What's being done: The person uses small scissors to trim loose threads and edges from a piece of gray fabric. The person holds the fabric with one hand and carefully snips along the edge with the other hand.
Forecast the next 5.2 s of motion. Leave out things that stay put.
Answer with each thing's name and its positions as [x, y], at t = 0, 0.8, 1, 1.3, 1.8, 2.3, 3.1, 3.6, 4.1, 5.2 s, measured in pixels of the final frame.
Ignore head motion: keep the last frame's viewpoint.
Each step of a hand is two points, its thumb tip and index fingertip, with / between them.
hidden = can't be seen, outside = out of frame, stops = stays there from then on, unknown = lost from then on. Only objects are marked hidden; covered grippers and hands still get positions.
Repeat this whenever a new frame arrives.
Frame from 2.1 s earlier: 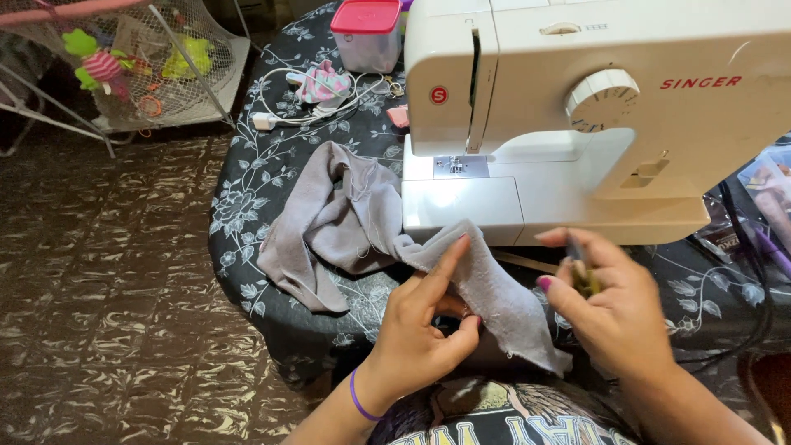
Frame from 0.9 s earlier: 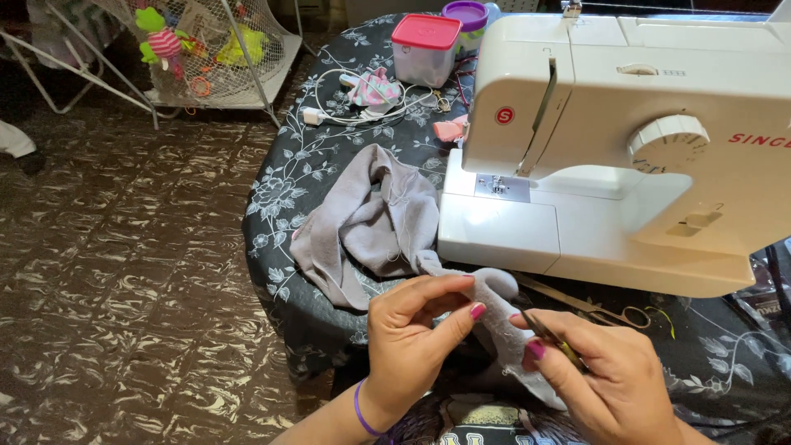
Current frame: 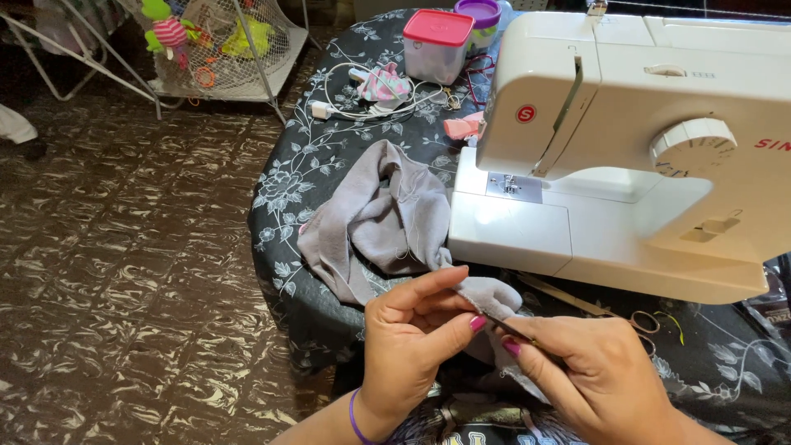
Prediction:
small yellow-handled thread snips: [515, 334] [518, 334] [519, 333] [511, 326] [510, 327] [509, 327] [506, 322] [507, 320] [511, 323] [513, 325]
left hand: [478, 320]/[466, 272] [484, 323]/[475, 285] [488, 323]/[478, 285] [493, 324]/[486, 288] [477, 310]/[463, 272] [487, 315]/[478, 281] stops
right hand: [514, 350]/[492, 328] [515, 350]/[490, 326] [516, 350]/[493, 322] [529, 340]/[506, 345] [528, 337]/[541, 365] [523, 341]/[539, 372] [522, 336]/[538, 367] [523, 335]/[536, 363] [526, 339]/[537, 367] [529, 330]/[548, 374]

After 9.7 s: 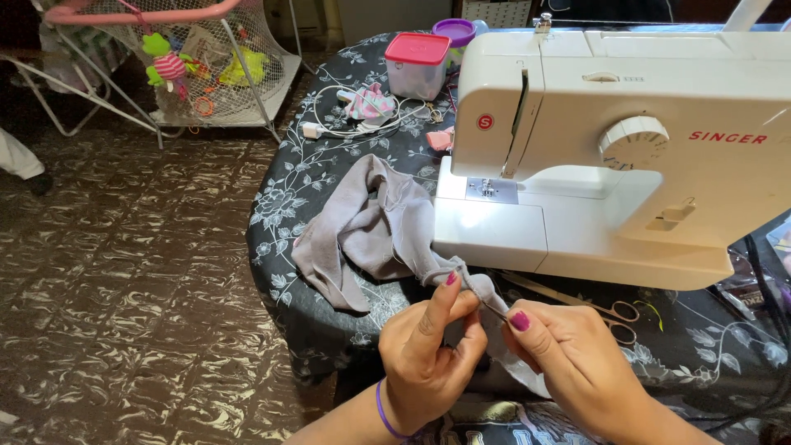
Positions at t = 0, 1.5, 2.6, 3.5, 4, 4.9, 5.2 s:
left hand: [472, 311]/[451, 279] [469, 307]/[438, 273] [474, 305]/[441, 278] [482, 315]/[440, 277] [477, 311]/[433, 278] stops

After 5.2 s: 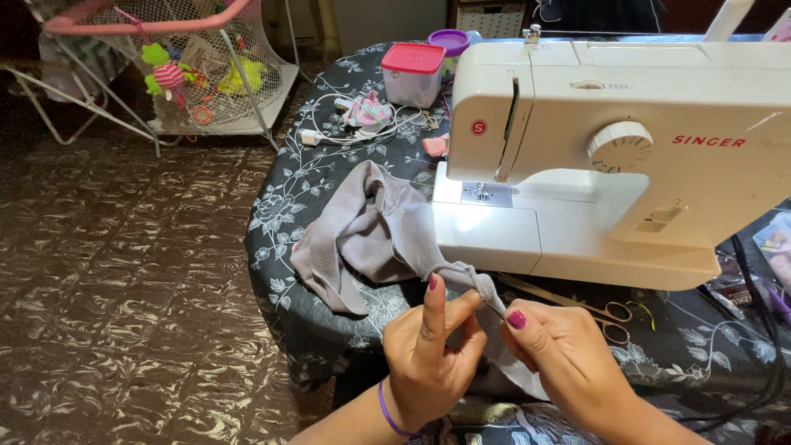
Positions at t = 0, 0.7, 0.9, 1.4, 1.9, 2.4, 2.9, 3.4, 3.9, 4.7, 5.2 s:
small yellow-handled thread snips: [501, 316] [498, 311] [497, 311] [500, 321] [500, 321] [504, 320] [502, 320] [538, 335] [548, 329] [537, 315] [542, 323]
left hand: [471, 311]/[432, 283] [470, 311]/[465, 303] [469, 310]/[458, 302] [469, 323]/[420, 260] [471, 323]/[424, 266] [475, 325]/[431, 266] [476, 323]/[428, 265] [480, 325]/[425, 251] [474, 305]/[470, 266] [490, 312]/[495, 304] [492, 315]/[491, 317]
right hand: [512, 311]/[528, 366] [506, 304]/[522, 361] [506, 305]/[528, 361] [510, 311]/[525, 371] [511, 311]/[525, 370] [516, 310]/[527, 371] [515, 311]/[529, 369] [492, 363]/[516, 345] [521, 332]/[516, 325] [513, 323]/[508, 330] [510, 338]/[509, 332]

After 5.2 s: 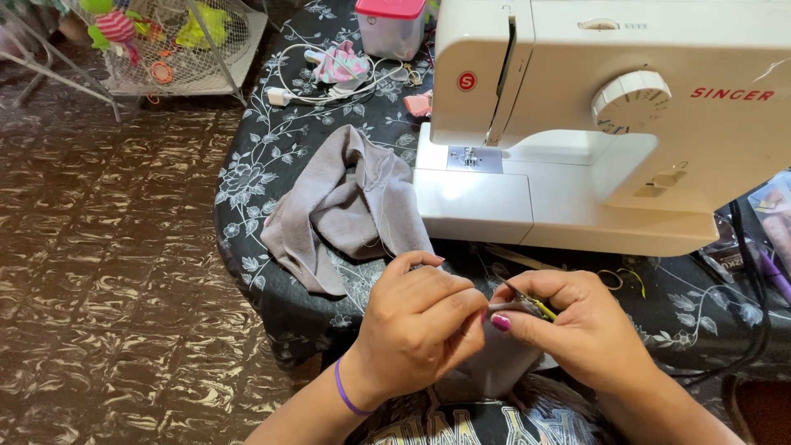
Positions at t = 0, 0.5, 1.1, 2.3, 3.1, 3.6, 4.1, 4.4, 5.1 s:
small yellow-handled thread snips: [533, 303] [528, 298] [554, 248] [519, 329] [518, 324] [517, 324] [536, 306] [536, 299] [533, 318]
left hand: [480, 304]/[480, 307] [474, 316]/[479, 318] [470, 282]/[474, 298] [481, 285]/[487, 286] [483, 283]/[489, 283] [485, 286]/[489, 291] [475, 281]/[480, 288] [478, 285]/[485, 289] [489, 305]/[486, 305]
right hand: [498, 320]/[497, 312] [505, 323]/[502, 322] [528, 250]/[520, 250] [523, 303]/[506, 346] [518, 302]/[511, 343] [518, 301]/[516, 346] [501, 303]/[503, 308] [505, 305]/[508, 316] [512, 320]/[513, 330]

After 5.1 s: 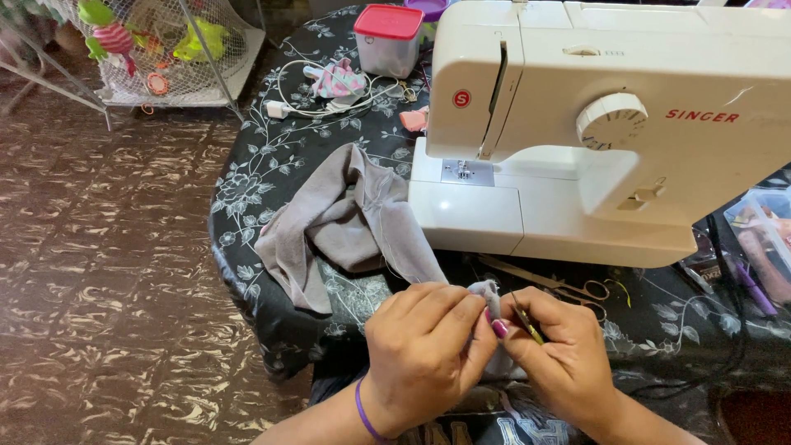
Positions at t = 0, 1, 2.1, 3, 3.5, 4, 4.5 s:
small yellow-handled thread snips: [526, 323] [523, 325] [534, 324] [506, 342] [507, 341] [509, 339] [517, 341]
left hand: [485, 306]/[483, 307] [487, 307]/[486, 305] [472, 293]/[479, 303] [478, 293]/[483, 307] stops
right hand: [506, 324]/[507, 334] [503, 326]/[503, 332] [539, 312]/[511, 327] [509, 318]/[496, 349] [505, 317]/[496, 351] [509, 315]/[497, 347] [522, 315]/[502, 348]

